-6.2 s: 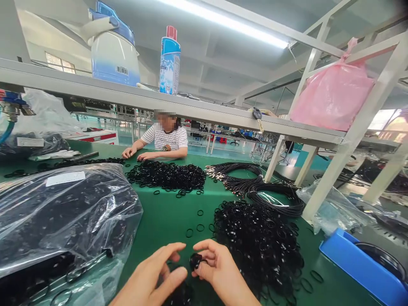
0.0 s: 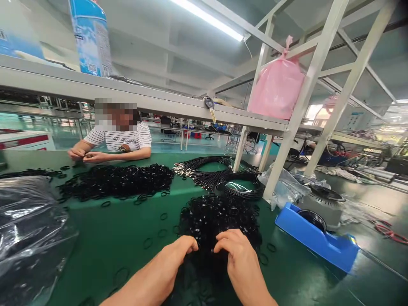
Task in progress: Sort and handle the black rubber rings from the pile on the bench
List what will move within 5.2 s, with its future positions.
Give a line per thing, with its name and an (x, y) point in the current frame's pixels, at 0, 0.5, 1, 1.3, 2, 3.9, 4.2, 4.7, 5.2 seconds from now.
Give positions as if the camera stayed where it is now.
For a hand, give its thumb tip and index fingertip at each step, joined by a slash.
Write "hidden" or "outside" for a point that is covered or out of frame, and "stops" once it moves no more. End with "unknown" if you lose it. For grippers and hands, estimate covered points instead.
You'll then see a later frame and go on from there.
left hand: (177, 265)/(196, 250) (170, 260)/(191, 244) (149, 252)/(160, 248) (169, 274)/(179, 262) (185, 258)/(187, 255) outside (137, 287)/(149, 286) (163, 246)/(160, 256) (166, 245)/(159, 251)
right hand: (229, 247)/(214, 252) (201, 258)/(193, 261) unknown

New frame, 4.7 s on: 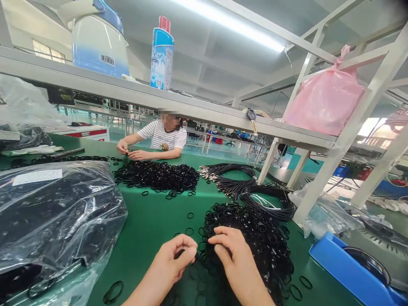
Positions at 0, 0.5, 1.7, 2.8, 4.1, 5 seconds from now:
left hand: (204, 245)/(197, 254) (203, 246)/(195, 249) (205, 250)/(201, 254) (207, 254)/(199, 260) (198, 237)/(204, 250) (197, 237)/(202, 246)
right hand: (218, 247)/(210, 244) (222, 245)/(215, 248) (207, 255)/(203, 246) (207, 258)/(200, 253) (209, 261)/(200, 257) (216, 251)/(207, 253)

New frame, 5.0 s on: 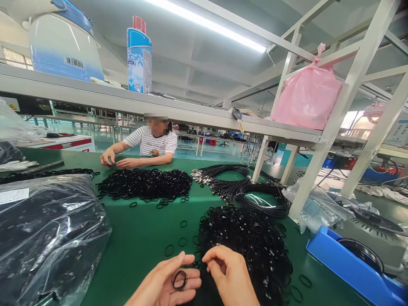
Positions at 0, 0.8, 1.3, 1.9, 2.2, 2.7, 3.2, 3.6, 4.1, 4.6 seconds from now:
black rubber ring: hidden hidden hidden hidden hidden outside (199, 282) hidden hidden hidden
left hand: (189, 251)/(195, 259) (190, 271)/(196, 268) (198, 281)/(192, 288) (193, 275)/(184, 287) (193, 268)/(185, 278) (206, 301)/(208, 301) (192, 272)/(189, 290) (186, 263)/(190, 259) outside (195, 282)/(188, 292)
right hand: (211, 264)/(201, 267) (206, 293)/(195, 295) (202, 276)/(191, 277) (229, 251)/(214, 237) outside outside (205, 281)/(204, 282) (231, 275)/(215, 262) outside (202, 285)/(193, 281)

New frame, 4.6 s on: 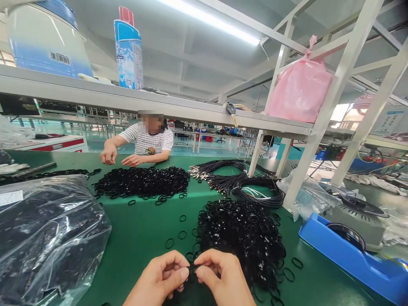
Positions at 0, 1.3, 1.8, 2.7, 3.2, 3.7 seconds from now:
left hand: (194, 270)/(188, 280) (182, 252)/(188, 247) outside (183, 255)/(180, 256) (197, 253)/(194, 262) (190, 285)/(190, 290)
right hand: (200, 272)/(192, 269) outside outside (205, 272)/(201, 260) (208, 268)/(204, 250) (211, 273)/(201, 275)

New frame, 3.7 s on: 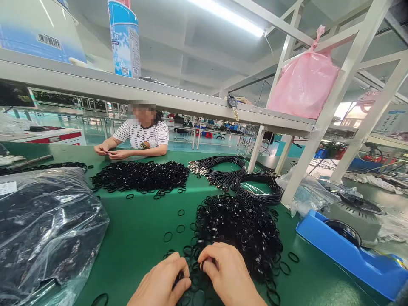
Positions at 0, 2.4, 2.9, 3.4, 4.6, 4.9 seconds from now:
small bunch of black rubber rings: hidden (196, 263) (194, 263) (190, 265) (181, 265) (185, 264)
black rubber ring: hidden (204, 272) (209, 265) (210, 266) (208, 258) (215, 260)
right hand: (209, 265)/(198, 267) (208, 268)/(196, 258) (199, 267)/(199, 251) (203, 265)/(199, 260) (207, 254)/(203, 255) (216, 260)/(199, 252)

